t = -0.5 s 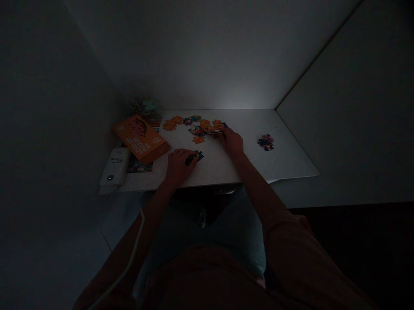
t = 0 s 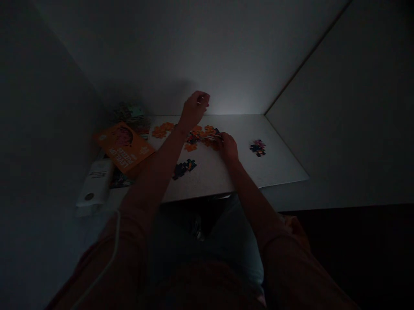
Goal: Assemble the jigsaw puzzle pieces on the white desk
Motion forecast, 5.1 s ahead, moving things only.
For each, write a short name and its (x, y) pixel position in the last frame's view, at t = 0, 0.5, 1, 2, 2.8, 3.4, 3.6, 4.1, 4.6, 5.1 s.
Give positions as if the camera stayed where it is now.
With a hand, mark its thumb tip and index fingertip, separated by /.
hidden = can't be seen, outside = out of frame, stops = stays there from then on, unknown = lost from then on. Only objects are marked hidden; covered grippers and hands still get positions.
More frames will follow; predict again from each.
light teal puzzle piece: hidden (213, 135) (220, 136) (192, 141) (195, 142) (241, 141) (244, 141) stops
left hand: (205, 98)/(207, 100) (198, 140)/(198, 134) (197, 147)/(196, 140) (194, 134)/(190, 138) (198, 136)/(194, 139) (196, 134)/(197, 141) (202, 147)/(204, 144) (191, 143)/(191, 135) (188, 147)/(191, 138) (200, 146)/(200, 144)
right hand: (216, 137)/(215, 137) (216, 136)/(216, 136) (225, 132)/(226, 136) (192, 146)/(199, 145) (236, 143)/(242, 144) (236, 143)/(241, 153) (218, 146)/(218, 155) (236, 145)/(243, 146) (213, 152)/(220, 144) (209, 146)/(213, 145)

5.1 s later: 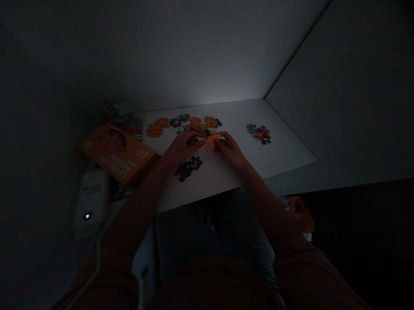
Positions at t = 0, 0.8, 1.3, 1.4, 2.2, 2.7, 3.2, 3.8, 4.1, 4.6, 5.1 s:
pink and purple puzzle piece: (213, 141) (211, 135) (211, 139) (209, 139) (198, 161) stops
blue patterned puzzle piece: (196, 139) (197, 130) (196, 131) (196, 131) (209, 140) hidden hidden hidden hidden hidden hidden
dark navy puzzle piece: hidden hidden hidden hidden hidden hidden hidden (197, 134) (192, 162) stops
dark green puzzle piece: hidden hidden hidden hidden hidden (208, 134) (208, 134) (201, 144) (209, 133) (203, 139) (201, 138)
left hand: (204, 141)/(202, 138) (193, 126)/(191, 129) (193, 126)/(190, 125) (193, 126)/(190, 125) (202, 138)/(200, 136) (190, 143)/(191, 132) (194, 143)/(192, 132) (194, 131)/(193, 131) (195, 132)/(191, 135) (198, 132)/(197, 136) (197, 133)/(194, 132)
right hand: (214, 140)/(216, 138) (217, 139)/(213, 134) (213, 142)/(214, 135) (212, 143)/(214, 138) (212, 142)/(213, 146) (228, 140)/(233, 143) (207, 141)/(211, 133) (202, 146)/(204, 141) (210, 137)/(213, 135) (206, 145)/(207, 141) (208, 140)/(207, 135)

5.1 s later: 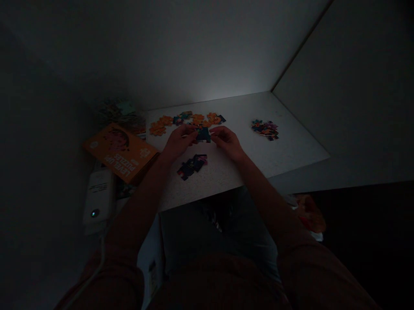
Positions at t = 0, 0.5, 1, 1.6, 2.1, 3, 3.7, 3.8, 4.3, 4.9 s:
dark green puzzle piece: (204, 135) (202, 162) (202, 162) (263, 125) hidden hidden hidden hidden hidden hidden
plain navy puzzle piece: (195, 129) (195, 128) (194, 129) (204, 162) stops
navy and orange puzzle piece: (220, 119) (220, 119) (220, 119) (220, 119) (220, 118) (220, 122) (221, 125) (216, 127) (215, 134) (214, 137)
orange puzzle piece: hidden hidden hidden (212, 118) (212, 118) (214, 123) (213, 127) (208, 128) (201, 132) (192, 123)
left hand: (199, 131)/(196, 130) (190, 124)/(189, 123) (190, 124)/(189, 122) (203, 145)/(201, 146) (194, 133)/(193, 134) (196, 131)/(195, 133) (199, 132)/(197, 133) (201, 134)/(198, 132) (200, 134)/(194, 138) (189, 122)/(184, 129)
right hand: (210, 137)/(210, 132) (209, 136)/(211, 136) (205, 174)/(200, 155) (255, 131)/(266, 121) (216, 123)/(223, 119) (213, 128)/(218, 119) (214, 131)/(218, 120) (211, 132)/(214, 123) (214, 128)/(214, 130) (215, 129)/(215, 136)

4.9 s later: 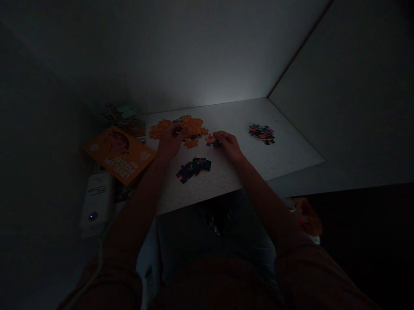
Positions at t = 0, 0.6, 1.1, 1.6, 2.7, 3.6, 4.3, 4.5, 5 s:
navy and orange puzzle piece: (213, 140) (202, 158) (200, 185) stops
orange puzzle piece: (192, 127) (191, 127) (201, 136) (190, 125) hidden hidden hidden hidden hidden
left hand: (189, 126)/(184, 132) (189, 126)/(183, 133) (199, 135)/(192, 139) (189, 125)/(183, 133) (195, 145)/(189, 139) (195, 138)/(193, 134) (195, 137)/(192, 131) (196, 137)/(194, 129) (198, 137)/(194, 128)
right hand: (214, 133)/(214, 139) (204, 147)/(206, 149) (205, 142)/(208, 144) (205, 153)/(200, 149) (254, 132)/(260, 133) (199, 139)/(200, 135) (198, 137)/(200, 132) (199, 136)/(200, 131) (204, 130)/(205, 133)

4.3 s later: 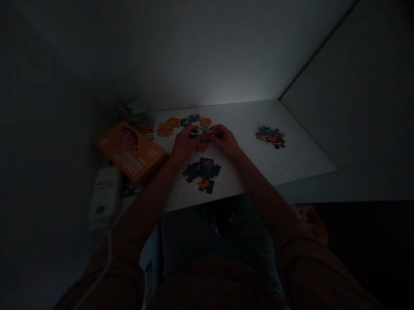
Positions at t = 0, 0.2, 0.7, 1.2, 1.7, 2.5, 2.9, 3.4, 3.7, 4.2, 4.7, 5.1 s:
white and teal puzzle piece: (201, 131) (202, 130) (203, 131) (190, 123) (188, 124) (203, 131) (205, 132) (208, 132) (214, 127) (203, 158) stops
green and blue puzzle piece: hidden hidden (210, 133) (215, 128) (208, 132) (202, 162) (202, 162) (202, 162) (202, 162) hidden hidden hidden
left hand: (203, 136)/(200, 130) (204, 137)/(202, 129) (206, 137)/(202, 127) (195, 126)/(185, 116) (194, 126)/(185, 116) (205, 136)/(201, 125) (209, 142)/(205, 126) (209, 139)/(205, 131) (204, 133)/(202, 128) (202, 129)/(196, 124) (193, 120)/(190, 122) (191, 120)/(188, 121)
right hand: (206, 136)/(208, 131) (207, 136)/(209, 130) (213, 130)/(213, 133) (217, 127)/(216, 127) (213, 133)/(213, 130) (208, 136)/(209, 137) (211, 134)/(212, 138) (212, 133)/(213, 131) (218, 126)/(220, 128) (210, 134)/(211, 135) (213, 129)/(214, 136) (216, 129)/(214, 135)

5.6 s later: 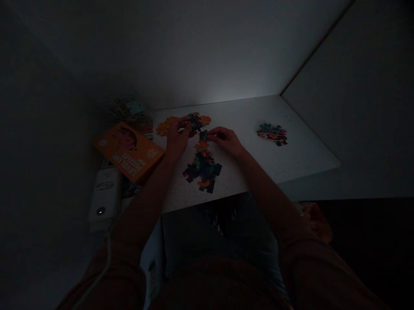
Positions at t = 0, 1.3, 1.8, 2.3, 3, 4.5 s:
purple puzzle piece with orange back: (202, 146) (209, 141) (211, 141) (197, 149) stops
blue and teal puzzle piece: (204, 135) (213, 130) (214, 131) (215, 131) (217, 127) (209, 150)
left hand: (193, 120)/(188, 121) (195, 121)/(193, 122) (194, 122)/(193, 121) (192, 118)/(189, 119) (188, 121)/(188, 119) (201, 130)/(194, 132)
right hand: (208, 137)/(208, 136) (205, 145)/(204, 136) (209, 142)/(212, 137) (215, 135)/(215, 131) (215, 130)/(220, 126) (216, 128)/(218, 127)

